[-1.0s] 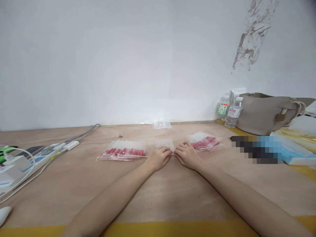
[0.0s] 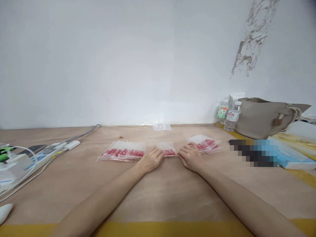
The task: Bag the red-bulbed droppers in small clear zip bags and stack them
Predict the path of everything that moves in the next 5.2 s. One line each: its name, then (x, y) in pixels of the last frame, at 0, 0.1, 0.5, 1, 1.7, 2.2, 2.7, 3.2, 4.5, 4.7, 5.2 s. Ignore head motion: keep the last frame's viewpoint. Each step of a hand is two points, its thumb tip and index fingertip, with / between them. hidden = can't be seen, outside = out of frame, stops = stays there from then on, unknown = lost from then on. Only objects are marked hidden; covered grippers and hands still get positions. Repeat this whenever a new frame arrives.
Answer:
clear zip bag of red-bulbed droppers: (167, 149) (167, 149) (166, 151) (145, 150) (141, 150) stops
clear zip bag of red-bulbed droppers: (198, 144) (198, 144) (198, 144) (198, 146) (167, 148) (168, 148) (167, 148) (166, 148) (170, 148) (170, 151) (172, 149)
left hand: (163, 156)/(163, 158) (160, 156)/(160, 158) (162, 158)/(162, 153) (147, 155)/(147, 152) (162, 160)/(164, 151) (163, 158)/(166, 159) (165, 158)/(166, 157) (172, 156)/(172, 156) (164, 153)/(162, 155) (166, 159)/(166, 154) (168, 149)/(172, 148)
right hand: (180, 154)/(180, 156) (180, 154)/(180, 156) (177, 157)/(177, 159) (194, 155)/(191, 148) (180, 158)/(174, 149) (180, 154)/(176, 156) (180, 152)/(178, 155) (175, 154)/(175, 155) (182, 153)/(183, 155) (181, 157)/(182, 159) (204, 145)/(203, 141)

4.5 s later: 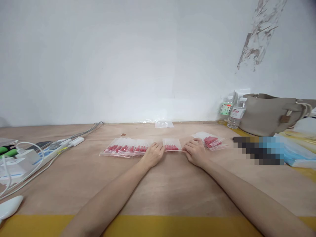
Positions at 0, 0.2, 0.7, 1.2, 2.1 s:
clear zip bag of red-bulbed droppers: (172, 145) (173, 148) (174, 146) (156, 146) (143, 147)
clear zip bag of red-bulbed droppers: (207, 139) (207, 139) (204, 139) (196, 139) (174, 146)
left hand: (166, 150)/(164, 152) (169, 156)/(168, 150) (170, 146)/(174, 145) (154, 154)/(158, 152) (171, 157)/(174, 154)
right hand: (184, 149)/(185, 152) (183, 154)/(184, 155) (206, 142)/(206, 138) (196, 142)/(193, 141) (184, 152)/(181, 153)

